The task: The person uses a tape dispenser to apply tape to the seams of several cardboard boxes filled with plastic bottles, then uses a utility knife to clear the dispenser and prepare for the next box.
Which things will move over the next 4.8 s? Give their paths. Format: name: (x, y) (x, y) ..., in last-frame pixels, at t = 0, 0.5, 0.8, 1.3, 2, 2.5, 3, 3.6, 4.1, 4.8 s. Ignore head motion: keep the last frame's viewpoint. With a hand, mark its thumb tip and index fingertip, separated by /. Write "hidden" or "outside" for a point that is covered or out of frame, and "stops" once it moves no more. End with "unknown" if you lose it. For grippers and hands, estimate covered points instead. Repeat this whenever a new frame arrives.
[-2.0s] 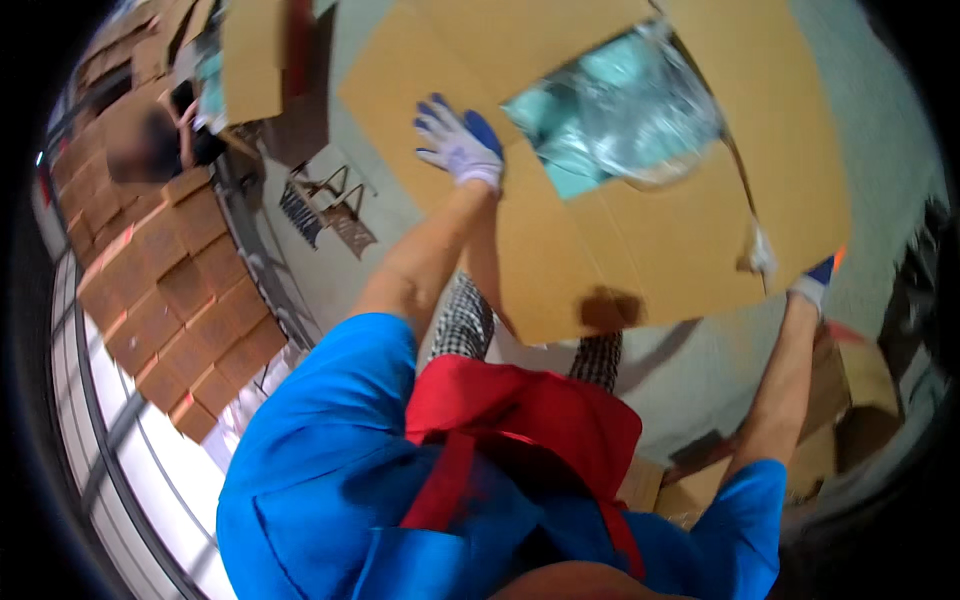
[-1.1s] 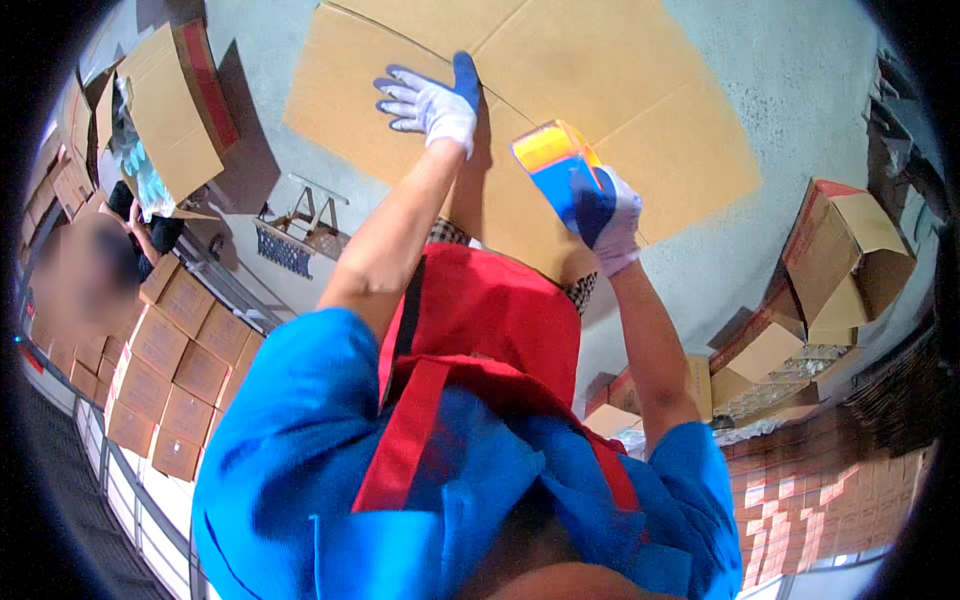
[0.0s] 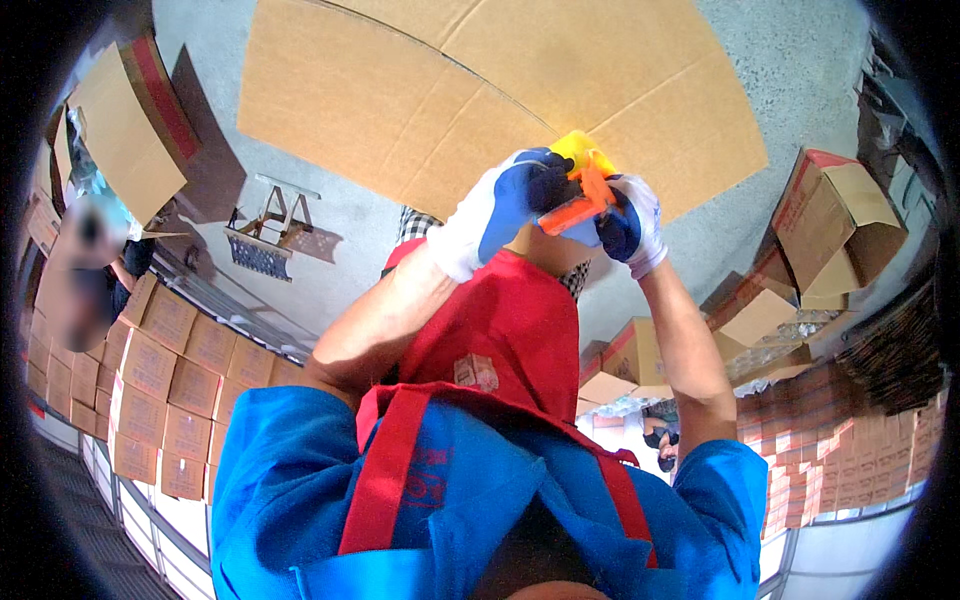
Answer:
blue and orange tape dispenser: (581, 187) (483, 103) (511, 134) (489, 131) (334, 20) (584, 193) (679, 254) (669, 214) (677, 218) hidden
cardboard box of bottles: (502, 105) (502, 105) (502, 105) (502, 105) (502, 56) (504, 92) (525, 139) (525, 89) (513, 50) (502, 58)
left hand: (549, 192)/(563, 171) (142, 27)/(159, 9) (408, 81)/(459, 90) (412, 60)/(431, 67) outside outside (554, 75)/(517, 24) (579, 71)/(540, 17) outside outside
right hand: (586, 212)/(600, 191) (501, 117)/(523, 100) (522, 141)/(541, 113) (500, 158)/(509, 112) (326, 23)/(379, 18) (593, 218)/(617, 196) (679, 262)/(690, 247) (687, 239)/(675, 232) (701, 241)/(702, 223) unknown

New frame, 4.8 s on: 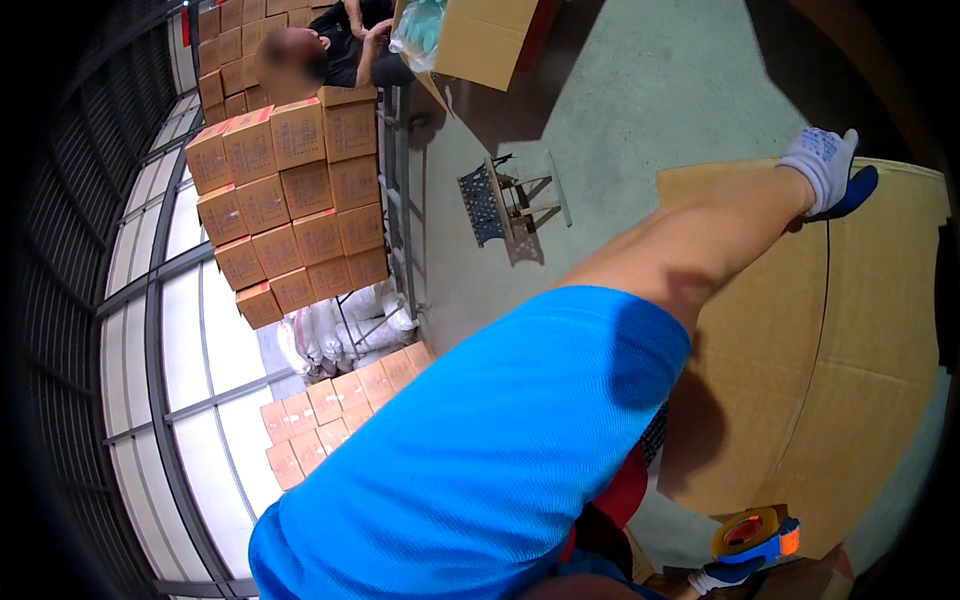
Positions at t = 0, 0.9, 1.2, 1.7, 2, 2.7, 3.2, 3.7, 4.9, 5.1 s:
blue and orange tape dispenser: hidden hidden (750, 534) (860, 393) (874, 329) (775, 389) (789, 379) hidden hidden hidden
cardboard box of bottles: (810, 345) (811, 350) (812, 347) (825, 324) hidden hidden hidden hidden hidden hidden
left hand: (866, 178)/(839, 145) (865, 179)/(838, 154) (862, 175)/(839, 133) (868, 195)/(849, 168) (780, 104)/(775, 115) outside unknown

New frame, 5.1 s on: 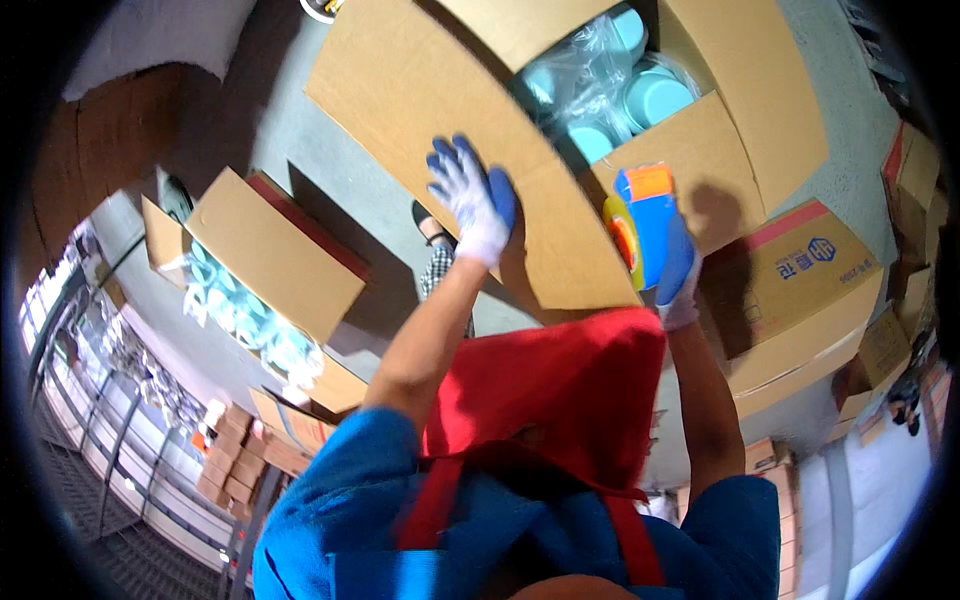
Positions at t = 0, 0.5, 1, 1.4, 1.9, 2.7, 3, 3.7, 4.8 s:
blue and orange tape dispenser: (642, 225) (830, 229) (644, 202) (614, 206) (478, 59) (470, 78) (669, 292) (650, 332) (233, 288)
cardboard box of bottles: (570, 135) (614, 147) (545, 131) (530, 130) (521, 104) (537, 122) (560, 166) (560, 241) (207, 322)
cardboard box of bottles: (267, 267) (267, 267) (267, 267) (267, 267) (267, 267) (267, 267) (267, 267) (267, 267) (272, 317)
left hand: (483, 180)/(444, 150) (504, 155)/(459, 132) (540, 101)/(453, 114) (573, 145)/(587, 152) outside outside (643, 168)/(636, 121) (662, 190)/(658, 147) (269, 278)/(278, 285)
right hand: (690, 234)/(689, 220) (832, 198)/(825, 190) (657, 210)/(653, 215) (637, 221)/(639, 217) (482, 70)/(516, 79) (516, 72)/(525, 80) (683, 306)/(691, 293) (662, 331)/(652, 328) (212, 284)/(226, 276)

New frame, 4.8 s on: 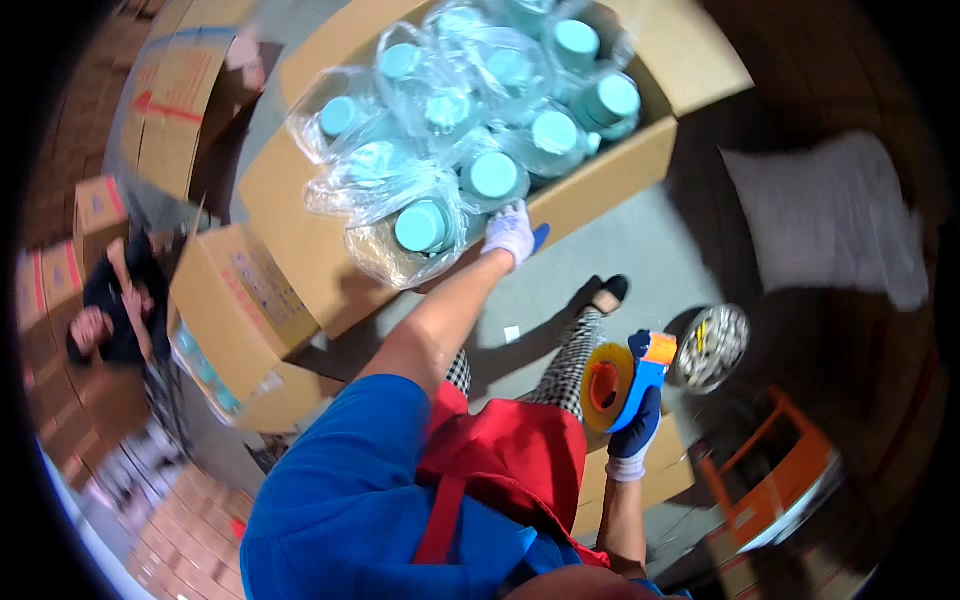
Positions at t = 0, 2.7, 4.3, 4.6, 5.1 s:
blue and orange tape dispenser: (626, 381) (697, 165) (563, 183) (540, 207) (448, 260)
cardboard box of bottles: (465, 150) (513, 185) (559, 230) (559, 230) (542, 217)
left hand: (547, 227)/(519, 206) (523, 296)/(478, 303) (468, 229)/(486, 210) (503, 229)/(506, 223) (387, 298)/(394, 303)
right hand: (653, 392)/(639, 373) (711, 153)/(686, 156) (572, 170)/(580, 166) (548, 192)/(545, 181) (436, 229)/(454, 243)

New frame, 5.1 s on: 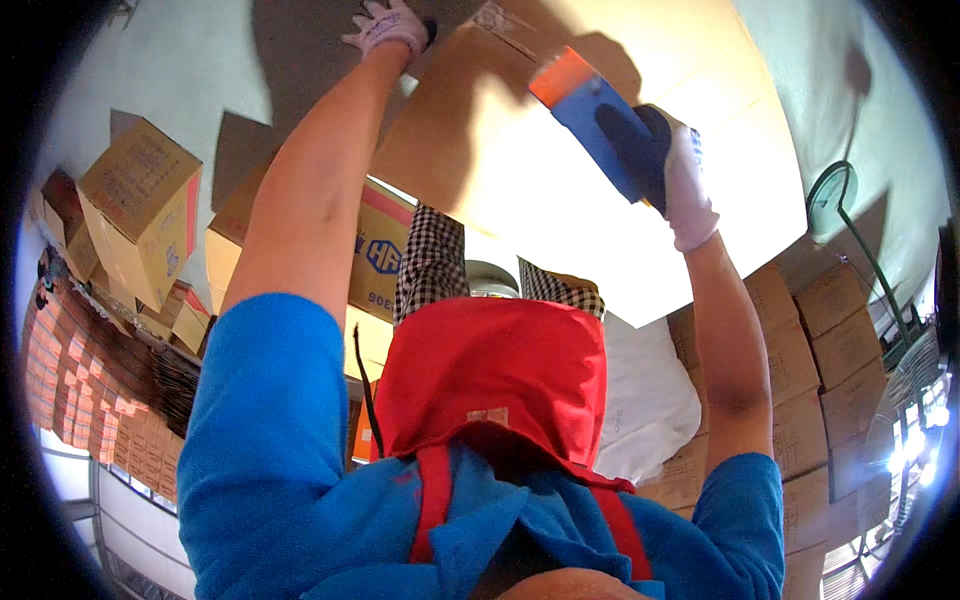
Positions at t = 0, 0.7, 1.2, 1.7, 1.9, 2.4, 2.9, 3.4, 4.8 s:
blue and orange tape dispenser: (590, 117) (661, 220) (704, 268) (729, 280) (722, 256) (716, 248) (663, 104) (324, 96) hidden
cardboard box of bottles: (600, 150) (609, 170) (584, 175) (602, 149) (620, 144) (628, 126) (623, 130) (654, 151) (654, 151)
left hand: outside (540, 5)/outside (676, 158)/(662, 116) (711, 186)/(710, 149) (700, 181)/(708, 129) (548, 9)/(535, 6) (471, 34)/(485, 35) (108, 104)/(118, 104) unknown
right hand: (650, 111)/(615, 120) (699, 234)/(693, 214) (721, 275)/(715, 272) (737, 293)/(738, 281) (731, 264)/(720, 261) (716, 257)/(715, 251) (682, 108)/(680, 106) (300, 62)/(309, 61) unknown

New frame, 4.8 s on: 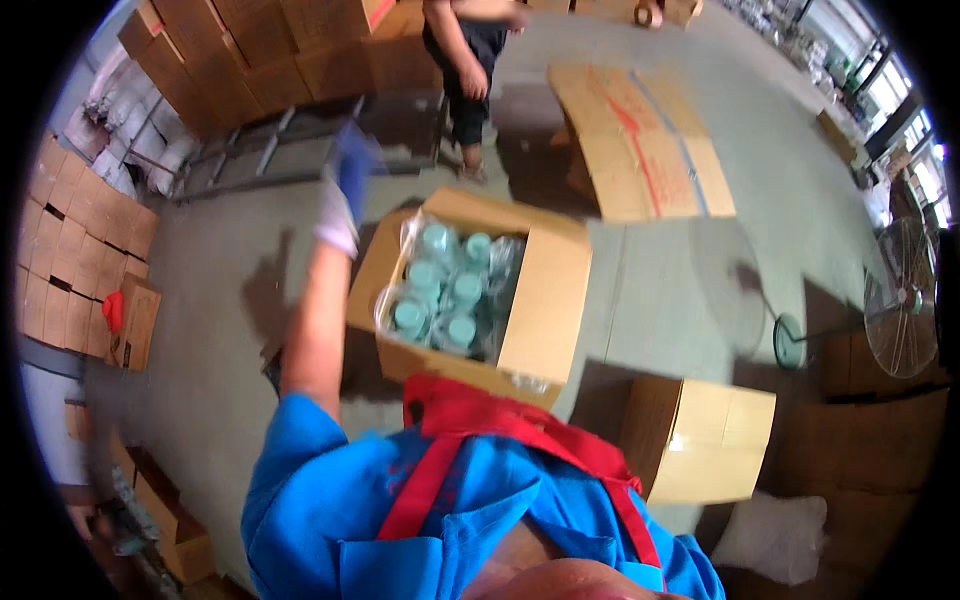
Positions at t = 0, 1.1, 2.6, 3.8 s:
blue and orange tape dispenser: hidden (596, 404) (548, 416) (548, 335)
cardboard box of bottles: (473, 297) (473, 297) (473, 297) (505, 320)
left hand: (348, 145)/(362, 130) (477, 363)/(468, 356) (366, 349)/(369, 353) (376, 327)/(382, 331)
right hand: (605, 425)/(605, 426) (605, 409)/(605, 413) (561, 410)/(557, 413) (563, 319)/(558, 328)

